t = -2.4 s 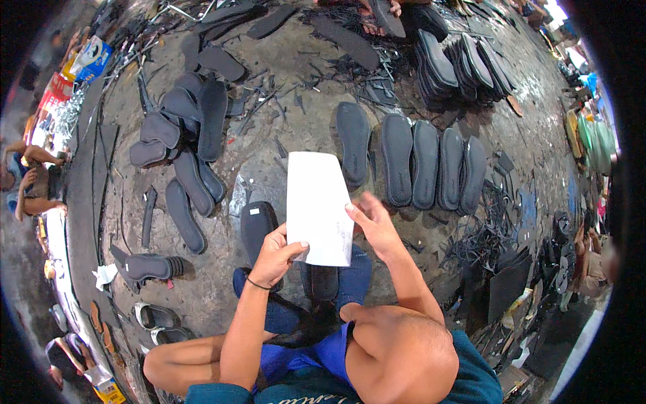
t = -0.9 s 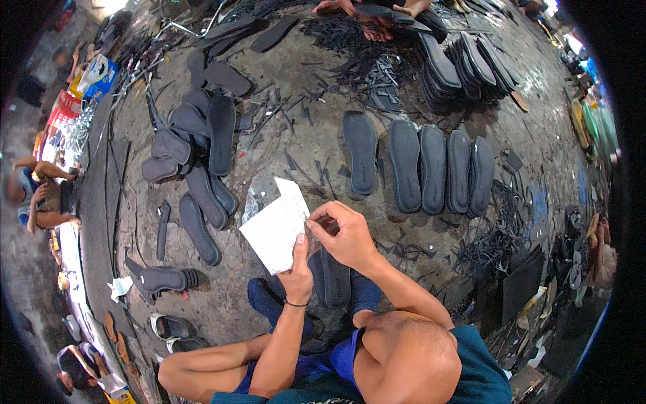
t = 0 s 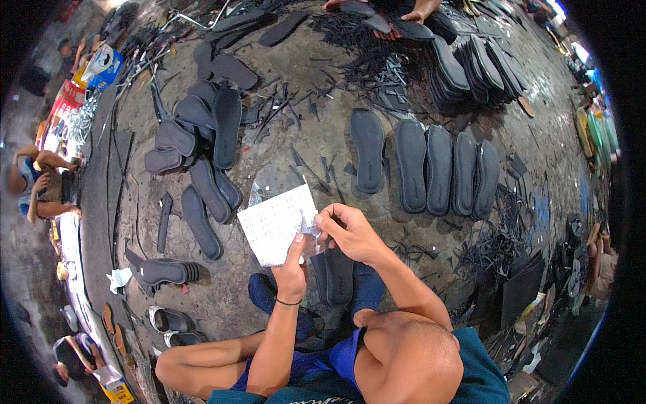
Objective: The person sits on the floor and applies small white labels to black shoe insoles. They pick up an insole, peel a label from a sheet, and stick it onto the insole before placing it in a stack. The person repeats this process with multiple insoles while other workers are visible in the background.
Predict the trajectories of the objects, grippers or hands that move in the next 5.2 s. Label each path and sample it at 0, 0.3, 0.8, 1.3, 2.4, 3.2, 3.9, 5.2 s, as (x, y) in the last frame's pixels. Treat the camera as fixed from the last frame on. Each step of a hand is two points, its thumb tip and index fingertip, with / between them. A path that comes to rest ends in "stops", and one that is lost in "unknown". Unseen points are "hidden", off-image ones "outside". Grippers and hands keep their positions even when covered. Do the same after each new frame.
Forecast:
white label sheet: (278, 224) (283, 227) (278, 225) (281, 225) (289, 222) (388, 259) stops
small stack of black insoles: (334, 273) (334, 273) (334, 273) (334, 273) (334, 273) (332, 249) (325, 259) (329, 252)
small white label: hidden hidden hidden (325, 200) (338, 181) (365, 189) (349, 197) hidden
left hand: (300, 238)/(294, 224) (303, 241)/(298, 227) (293, 234)/(287, 222) (309, 238)/(298, 225) (302, 234)/(296, 224) (357, 254)/(343, 224) (293, 246)/(268, 223) (343, 257)/(323, 221)
right hand: (316, 217)/(322, 226) (320, 218)/(326, 217) (324, 224)/(321, 205) (321, 226)/(330, 192) (320, 234)/(331, 199) (352, 217)/(362, 196) (346, 213)/(353, 197) (331, 221)/(343, 211)

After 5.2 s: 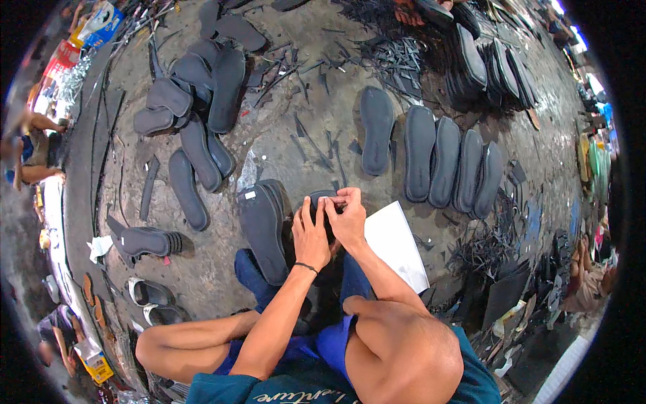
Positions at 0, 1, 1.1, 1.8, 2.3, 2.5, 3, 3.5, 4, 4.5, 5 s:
black insole stack with white label: (264, 232) (267, 196) (268, 192) (267, 224) (270, 238) (265, 242) (222, 278) (183, 280) (165, 253) hidden hidden
small stack of black insoles: (323, 232) (271, 188) (273, 185) (267, 214) (272, 235) (266, 239) (229, 267) (183, 277) (167, 253) hidden hidden
thin black rubber strip: hidden hidden hidden hidden hidden hidden (225, 201) (232, 243) (317, 229) hidden hidden
left hand: (336, 238)/(320, 198) (235, 215)/(203, 184) (244, 213)/(202, 172) (249, 245)/(234, 190) (232, 202)/(230, 189) (223, 206)/(212, 191) (203, 278)/(219, 256) (167, 279)/(175, 269) (148, 261)/(157, 256) (140, 224)/(129, 225) (350, 172)/(347, 151)
right hand: (328, 199)/(342, 189) (290, 225)/(295, 181) (289, 224)/(295, 179) (287, 235)/(287, 193) (280, 268)/(288, 219) (275, 266)/(288, 221) (232, 209)/(233, 219) (251, 251)/(257, 246) (321, 247)/(327, 243) (420, 225)/(427, 226) (464, 218)/(464, 219)

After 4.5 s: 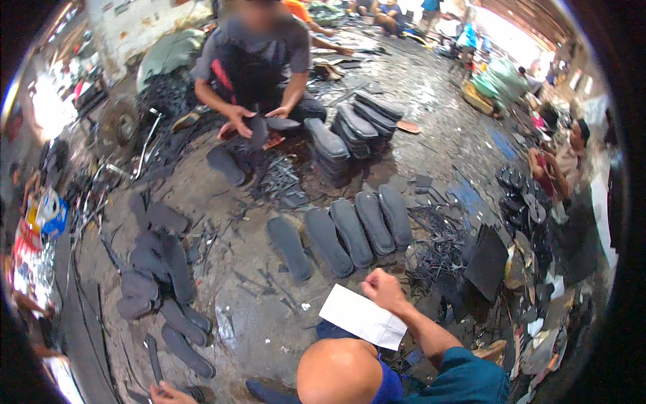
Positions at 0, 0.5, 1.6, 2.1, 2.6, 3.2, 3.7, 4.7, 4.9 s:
stack of black insoles: (378, 108) (378, 108) (376, 105) (376, 102) (381, 99) (376, 98) (383, 99) (426, 153) (426, 156)
left hand: (162, 383)/(154, 387) (291, 286)/(280, 273) (349, 249)/(340, 238) stops
right hand: (363, 286)/(370, 282) (395, 254)/(399, 254) (392, 111)/(399, 122) (387, 107)/(388, 117) (395, 111)/(394, 115) (392, 109)/(388, 113) (398, 110)/(393, 113) (442, 164)/(438, 172) (440, 169)/(451, 181)

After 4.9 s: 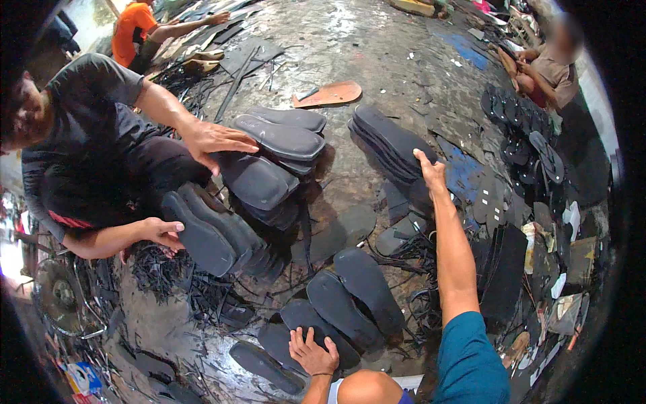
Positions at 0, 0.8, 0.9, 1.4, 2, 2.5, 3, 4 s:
stack of black insoles: (281, 140) (267, 143) (267, 144) (263, 144) (267, 139) (291, 121) (393, 212) outside
right hand: (418, 152)/(436, 157) (287, 151)/(302, 148) (286, 152)/(304, 146) (284, 151)/(295, 152) (292, 140)/(295, 145) (335, 131)/(321, 131) (453, 239)/(424, 228) outside

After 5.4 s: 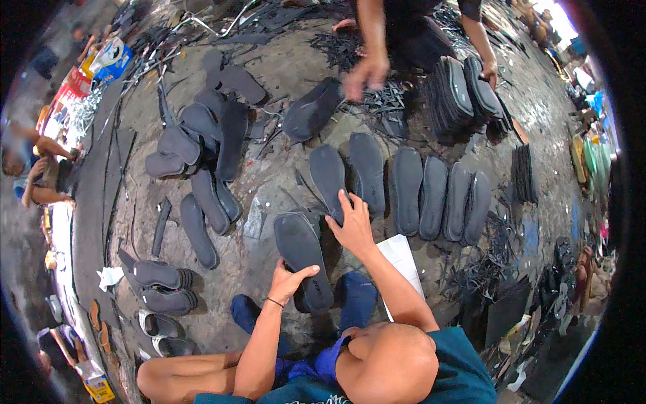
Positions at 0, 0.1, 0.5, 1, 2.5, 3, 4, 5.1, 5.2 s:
stack of black insoles: (303, 258) (294, 262) (286, 224) (293, 230) (323, 192) (315, 203) (315, 203) hidden hidden
black insole: (329, 182) (328, 185) (328, 180) (301, 194) (364, 168) (367, 165) (367, 165) hidden hidden
few black insoles: (312, 109) (312, 109) (312, 109) (312, 109) (312, 109) (315, 111) (277, 206) (291, 229) (270, 241)
left hand: (314, 268)/(288, 253) (309, 265)/(289, 253) (294, 231)/(289, 219) (293, 225)/(287, 211) (327, 194)/(306, 194) (309, 131)/(277, 108) (254, 191)/(267, 187) (284, 213)/(275, 206) (266, 226)/(261, 215)
right hand: (333, 218)/(344, 193) (327, 221)/(334, 202) (335, 220)/(352, 186) (317, 237)/(327, 199) (363, 172)/(381, 170) (380, 188)/(401, 172) (348, 176)/(340, 178) (316, 190)/(314, 180) (306, 195)/(301, 185)

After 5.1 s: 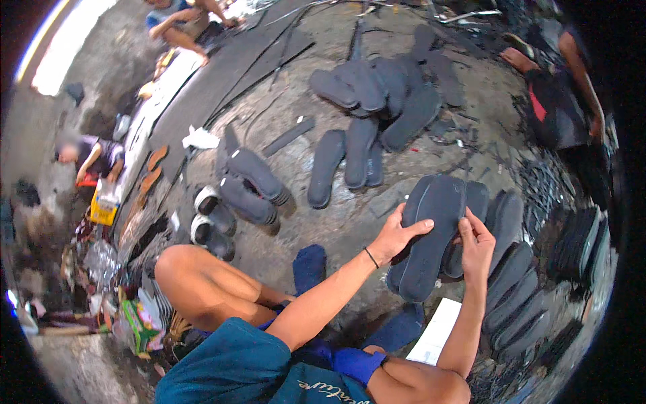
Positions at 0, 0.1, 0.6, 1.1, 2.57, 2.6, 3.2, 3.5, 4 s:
white label sheet: (436, 331) (436, 331) (436, 331) (436, 331) (438, 240) (435, 240) (403, 239) (423, 244) (426, 313)
few black insoles: (427, 237) (411, 233) (390, 248) (473, 240) hidden hidden hidden hidden hidden
left hand: (432, 220)/(420, 204) (411, 218)/(406, 203) (399, 236)/(392, 214) (456, 209)/(456, 207) (406, 247)/(420, 239) (407, 251)/(418, 239) (419, 263)/(418, 246) (436, 272)/(435, 263) (379, 278)/(388, 253)
right hand: (464, 221)/(465, 211) (457, 219)/(455, 206) (419, 240)/(429, 224) (501, 248)/(507, 244) (472, 262)/(470, 252) (468, 263)/(465, 253) (431, 264)/(436, 260) (450, 276)/(455, 274) (410, 240)/(411, 245)

